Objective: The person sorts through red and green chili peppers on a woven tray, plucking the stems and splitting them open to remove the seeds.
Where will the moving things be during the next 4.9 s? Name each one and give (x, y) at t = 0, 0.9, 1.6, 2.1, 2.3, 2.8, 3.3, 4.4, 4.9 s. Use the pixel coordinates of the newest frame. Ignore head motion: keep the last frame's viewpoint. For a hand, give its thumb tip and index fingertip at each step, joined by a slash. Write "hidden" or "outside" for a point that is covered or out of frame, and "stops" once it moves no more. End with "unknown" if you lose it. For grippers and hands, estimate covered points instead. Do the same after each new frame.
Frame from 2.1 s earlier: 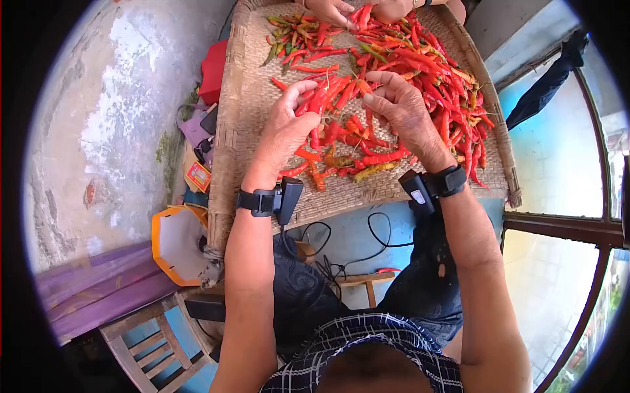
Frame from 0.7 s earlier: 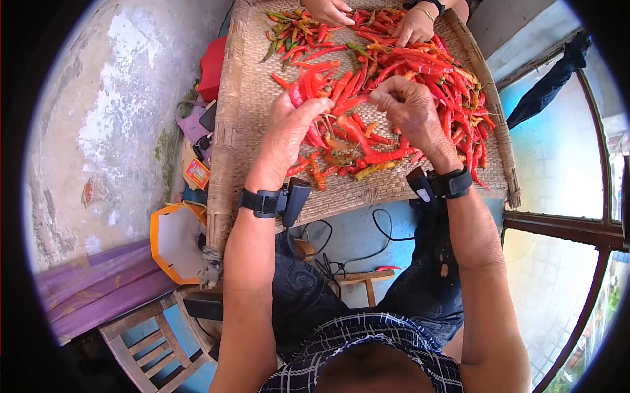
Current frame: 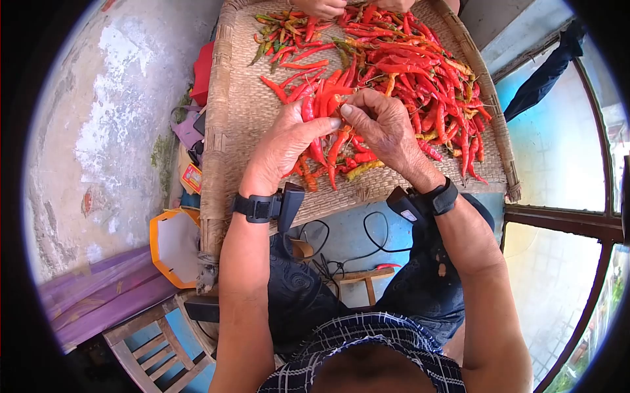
bunch of red chili peppers: (315, 116) (306, 111) (312, 116) (298, 114) (304, 113) (291, 110) (317, 127) (302, 110) (300, 107)
left hand: (340, 120)/(342, 103) (328, 106)/(332, 101) (335, 109)/(336, 100) (313, 97)/(316, 97) (317, 99)/(321, 97) (303, 92)/(306, 87) (348, 120)/(344, 104) (317, 98)/(319, 96) (321, 108)/(324, 105)
right hand: (344, 112)/(344, 107) (337, 117)/(338, 123) (352, 86)/(349, 94) (428, 60)/(421, 60) (352, 128)/(354, 105) (367, 104)/(363, 96) (354, 125)/(333, 95) (406, 173)/(398, 168) (335, 258)/(327, 253)

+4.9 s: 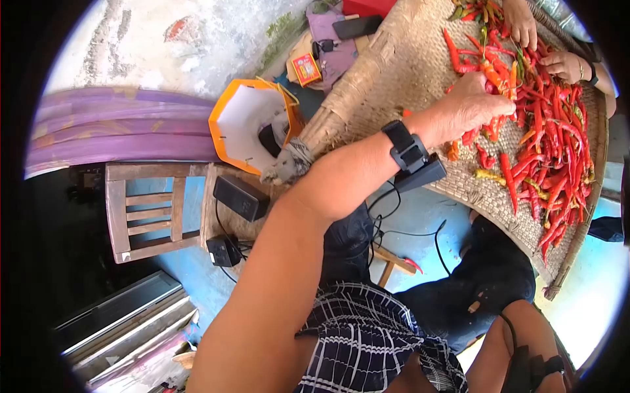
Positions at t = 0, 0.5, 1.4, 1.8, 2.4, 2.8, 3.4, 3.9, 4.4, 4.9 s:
bunch of red chili peppers: (492, 88) (490, 89) (491, 94) (494, 97) (500, 101) (498, 103) (502, 121) (488, 91) (497, 120) (493, 125)
slender orange chili: (513, 81) (511, 84) (516, 91) (519, 98) (521, 100) hidden hidden hidden (518, 89) (517, 104)
left hand: (511, 107)/(510, 105) (509, 110)/(503, 117) (511, 122)/(507, 119) (512, 129)/(506, 123) (513, 129)/(508, 126) (517, 104)/(519, 94) (522, 121)/(524, 109) (503, 80)/(504, 82) (518, 119)/(519, 113) (512, 132)/(515, 115)
right hand: (480, 251)/(471, 241) (510, 300)/(502, 285) (550, 357)/(554, 340) (553, 382)/(563, 366) unknown

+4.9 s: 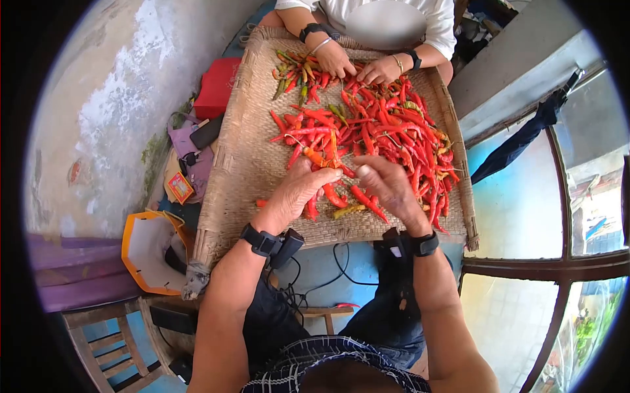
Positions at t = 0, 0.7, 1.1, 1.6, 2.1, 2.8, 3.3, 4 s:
bunch of red chili peppers: (321, 177) (318, 171) (330, 184) (326, 181) (332, 187) (318, 167) (311, 163) (299, 154)
slender orange chili: (333, 149) (335, 155) (346, 163) (395, 159) hidden hidden hidden hidden
left hand: (336, 174)/(337, 157) (334, 166)/(334, 167) (343, 186)/(339, 179) (341, 179)/(337, 185) (348, 184)/(341, 184) (331, 149)/(332, 155) (319, 140)/(320, 143) (305, 130)/(308, 136)
right hand: (360, 172)/(357, 162) (423, 143)/(426, 135) (339, 177)/(339, 169) (407, 139)/(401, 145) (353, 173)/(347, 173) (365, 206)/(373, 201) (422, 145)/(426, 138) (357, 173)/(362, 175)

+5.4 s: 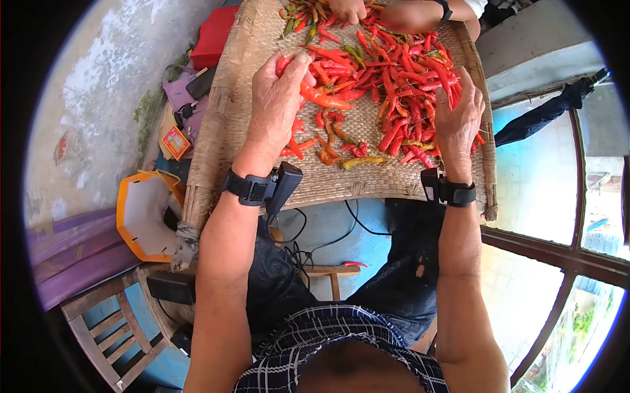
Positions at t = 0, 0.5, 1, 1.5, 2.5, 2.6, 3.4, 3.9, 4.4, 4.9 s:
bunch of red chili peppers: (301, 84) (300, 86) (301, 85) (304, 89) (302, 89) (302, 90) (315, 96) (316, 97) (305, 91) (288, 82)
wrinkled yellow-green chili: (363, 161) (363, 161) (363, 161) (363, 161) (363, 161) (363, 161) (363, 161) (363, 161) (344, 152) (362, 125)
brownish-green chili: (343, 134) (343, 134) (343, 134) (343, 134) (353, 120) (363, 108) (397, 78) hidden hidden hidden
left hand: (309, 55)/(310, 60) (306, 55)/(309, 59) (309, 57)/(311, 61) (312, 59)/(313, 63) (310, 58)/(313, 65) (310, 58)/(313, 65) (327, 69)/(328, 72) (329, 69)/(330, 73) (315, 60)/(316, 63) (294, 52)/(297, 55)
right hand: (448, 86)/(461, 72) (360, 121)/(361, 123) (439, 93)/(441, 87) (374, 128)/(374, 125) (357, 127)/(361, 123) (373, 115)/(374, 117) (416, 93)/(407, 99) (375, 149)/(371, 138) (362, 155)/(359, 149) (368, 134)/(367, 129)

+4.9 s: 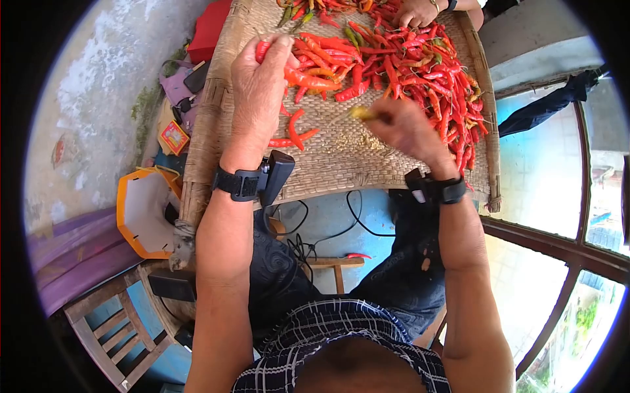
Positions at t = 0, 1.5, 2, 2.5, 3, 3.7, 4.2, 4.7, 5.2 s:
bunch of red chili peppers: (285, 71) (276, 64) (285, 66) (293, 68) (280, 64) (335, 106) (328, 94) (311, 87) (296, 77)
plump red chili: hidden hidden hidden hidden (383, 65) (362, 68) (350, 62) hidden hidden
handful of red and orange chilies: (325, 59) (325, 59) (330, 63) (327, 113) (332, 126) stops
left hand: (291, 39)/(294, 42) (271, 32)/(274, 38) (283, 31)/(291, 38) (287, 38)/(292, 46) (278, 31)/(282, 35) (362, 87)/(353, 90) (350, 71)/(348, 75) (325, 52)/(325, 59) (307, 42)/(306, 49)
right hand: (371, 123)/(369, 117) (445, 70)/(458, 58) (327, 43)/(333, 34) (314, 93)/(314, 81) (381, 76)/(379, 82) (366, 97)/(367, 97) (378, 83)/(368, 83) (422, 58)/(409, 58) (352, 112)/(351, 103)

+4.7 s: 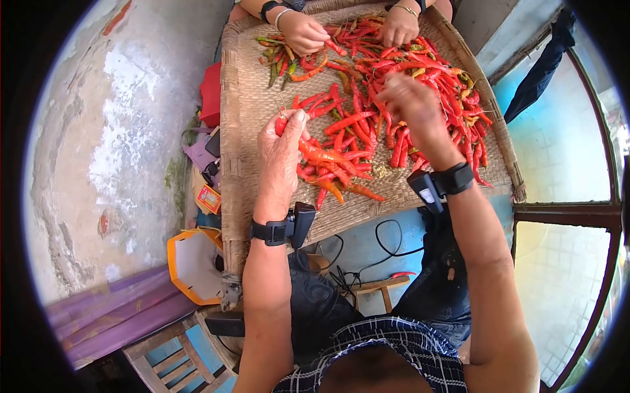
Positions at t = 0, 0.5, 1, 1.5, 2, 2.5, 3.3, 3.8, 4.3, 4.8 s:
bunch of red chili peppers: (301, 145) (286, 141) (279, 140) (278, 142) (283, 144) (284, 145) (297, 145) (296, 145) stops
tapered red chili: hidden hidden (352, 137) (352, 137) (352, 137) (349, 136) (366, 94) hidden hidden hidden
left hand: (302, 112)/(306, 117) (283, 109)/(287, 114) (271, 110)/(274, 113) (270, 113)/(275, 119) (277, 112)/(281, 119) (279, 113)/(285, 118) (297, 114)/(302, 118) (299, 114)/(302, 119) (292, 114)/(293, 117) (289, 114)/(293, 118)
right hand: (391, 81)/(383, 84) (348, 151)/(346, 143) (377, 115)/(378, 114) (387, 120)/(390, 119) (349, 158)/(363, 143) (356, 137)/(358, 121) (371, 102)/(373, 92) (380, 100)/(378, 96) (380, 156)/(379, 154) (418, 77)/(422, 67)

